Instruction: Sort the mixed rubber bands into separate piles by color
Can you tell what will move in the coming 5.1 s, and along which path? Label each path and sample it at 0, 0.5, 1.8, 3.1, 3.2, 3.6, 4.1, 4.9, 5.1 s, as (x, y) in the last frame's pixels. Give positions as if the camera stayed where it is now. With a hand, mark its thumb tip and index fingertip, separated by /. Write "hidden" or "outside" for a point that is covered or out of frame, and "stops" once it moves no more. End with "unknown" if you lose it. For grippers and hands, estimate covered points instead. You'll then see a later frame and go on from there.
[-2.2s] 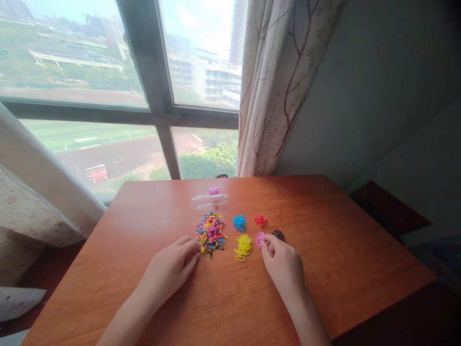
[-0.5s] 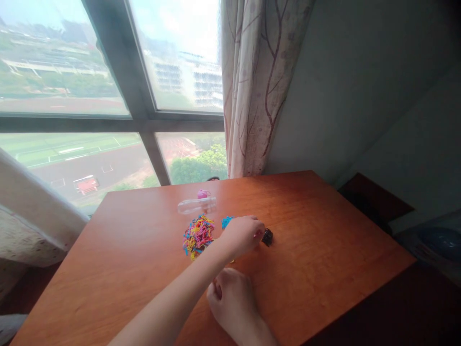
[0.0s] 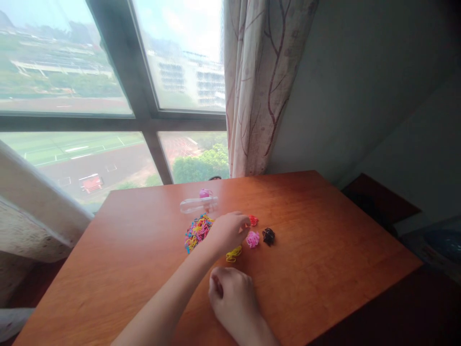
red rubber band: hidden hidden (206, 250) (256, 219) (256, 220) (254, 220) hidden hidden hidden
left hand: (245, 229)/(248, 231) (188, 245)/(192, 246) (185, 245)/(186, 244) (184, 248)/(185, 247) (184, 248)/(185, 247) (184, 248)/(185, 248) (181, 252)/(183, 250) (198, 266)/(198, 269) (199, 263)/(196, 268)
right hand: (220, 281)/(216, 290) (220, 267)/(215, 272) (210, 253)/(206, 245) (260, 218)/(258, 221) (261, 218)/(258, 221) (259, 219)/(255, 221) (214, 263)/(211, 261) (216, 266)/(211, 270) (216, 267)/(211, 269)

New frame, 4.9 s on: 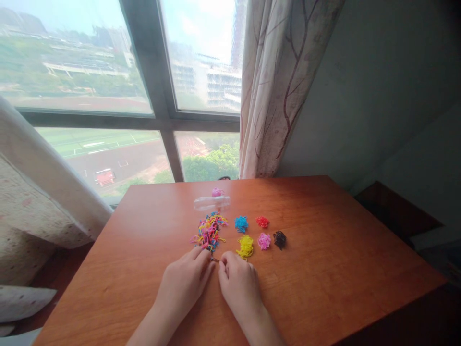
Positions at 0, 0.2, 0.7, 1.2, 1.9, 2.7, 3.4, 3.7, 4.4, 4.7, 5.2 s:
black rubber band: (216, 260) (217, 259) (217, 259) (217, 257) (231, 251) (281, 241) hidden hidden hidden hidden hidden
blue rubber band: hidden hidden hidden hidden (216, 256) (216, 256) (216, 256) (217, 255) (241, 220) stops
left hand: (209, 262)/(209, 265) (211, 259)/(207, 264) (204, 258)/(206, 260) (203, 256)/(204, 257) (198, 256)/(200, 257) (201, 258)/(204, 259) (205, 262)/(210, 262) (208, 260)/(212, 263) (237, 222)/(239, 225) stops
right hand: (226, 264)/(222, 267) (226, 264)/(221, 266) (227, 264)/(222, 267) (225, 263)/(221, 265) (239, 255)/(235, 259) (288, 242)/(284, 244) (232, 268)/(225, 270) (232, 270)/(225, 274) stops

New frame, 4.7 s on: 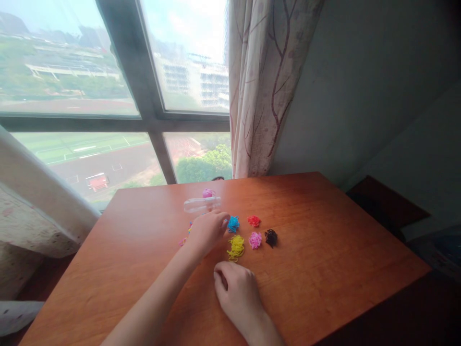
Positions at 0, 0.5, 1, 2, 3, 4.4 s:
yellow rubber band: hidden hidden hidden (204, 252) (241, 251) hidden
left hand: (226, 222)/(228, 224) (229, 221)/(230, 225) (224, 220)/(226, 223) (185, 263)/(189, 263) (187, 265)/(189, 267) (186, 265)/(190, 269)
right hand: (223, 277)/(216, 281) (223, 275)/(216, 279) (223, 275)/(216, 279) (207, 260)/(206, 258) (246, 252)/(243, 257) (214, 258)/(210, 261)

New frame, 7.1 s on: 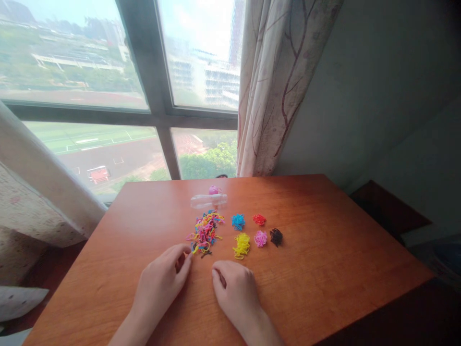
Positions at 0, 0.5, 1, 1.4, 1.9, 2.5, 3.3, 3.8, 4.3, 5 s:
yellow rubber band: (194, 252) (222, 249) (204, 256) (199, 258) (199, 259) (190, 258) (197, 256) (196, 253) (228, 254) (234, 244)
left hand: (189, 256)/(190, 257) (212, 251)/(214, 255) (197, 257)/(199, 260) (191, 264)/(190, 271) (191, 263)/(191, 269) (183, 262)/(181, 270) (191, 260)/(195, 262) (190, 256)/(192, 256) (217, 254)/(221, 259) (226, 243)/(228, 248)
right hand: (221, 272)/(215, 279) (220, 274)/(215, 281) (220, 269)/(215, 274) (215, 268)/(211, 268) (213, 261)/(209, 258) (208, 259)/(204, 262) (213, 254)/(210, 257) (212, 257)/(206, 258) (237, 279)/(228, 283) (243, 281)/(235, 283)

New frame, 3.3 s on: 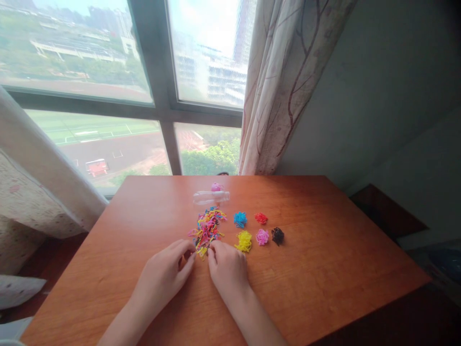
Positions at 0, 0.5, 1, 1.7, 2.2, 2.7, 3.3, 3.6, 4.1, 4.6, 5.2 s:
yellow rubber band: (198, 252) (197, 249) (229, 251) (235, 241) hidden hidden hidden hidden hidden hidden hidden
black rubber band: (209, 249) (208, 251) hidden hidden (278, 240) (283, 231) (282, 234) (280, 234) hidden hidden hidden
left hand: (192, 255)/(196, 258) (191, 252)/(193, 252) (218, 250)/(222, 256) (227, 240)/(229, 245) (196, 258)/(201, 256) (198, 258)/(202, 256) (198, 258)/(201, 256) (194, 254)/(198, 253) (200, 261)/(194, 266) (196, 255)/(196, 257) (196, 257)/(198, 259)
right hand: (214, 251)/(211, 253) (214, 254)/(207, 254) (238, 276)/(229, 279) (243, 278)/(235, 280) (283, 244)/(279, 243) (288, 236)/(285, 236) (287, 235)/(283, 237) (283, 238)/(279, 240) (222, 266)/(216, 271) (222, 269)/(216, 276) (221, 267)/(214, 264)

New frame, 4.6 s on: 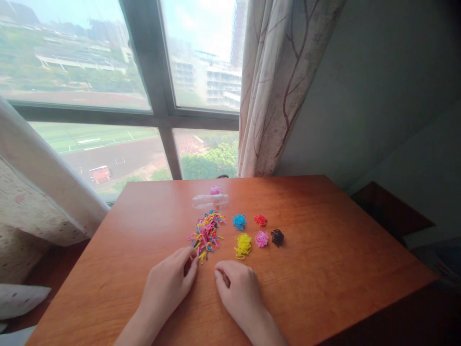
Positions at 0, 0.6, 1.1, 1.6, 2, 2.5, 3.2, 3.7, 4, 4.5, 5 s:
pink rubber band: (197, 251) (201, 251) (217, 266) (269, 235) (268, 247) (265, 246) (263, 247) hidden hidden hidden hidden
yellow rubber band: hidden hidden hidden hidden hidden hidden (204, 257) (204, 257) (204, 257) (199, 262) (239, 248)
left hand: (196, 259)/(196, 261) (197, 261)/(199, 263) (204, 269)/(206, 274) (196, 263)/(199, 262) (196, 263)/(199, 263) (197, 263)/(199, 263) (197, 263)/(199, 264) (200, 262)/(199, 266) (197, 262)/(197, 264) (196, 259)/(198, 260) (230, 254)/(231, 261)
right hand: (223, 273)/(217, 279) (222, 270)/(215, 268) (226, 267)/(219, 268) (273, 239)/(272, 240) (276, 252)/(272, 253) (271, 249)/(268, 249) (271, 255)/(264, 251) (253, 263)/(244, 262) (240, 271)/(231, 273) (237, 273)/(228, 275) (238, 276)/(230, 280)

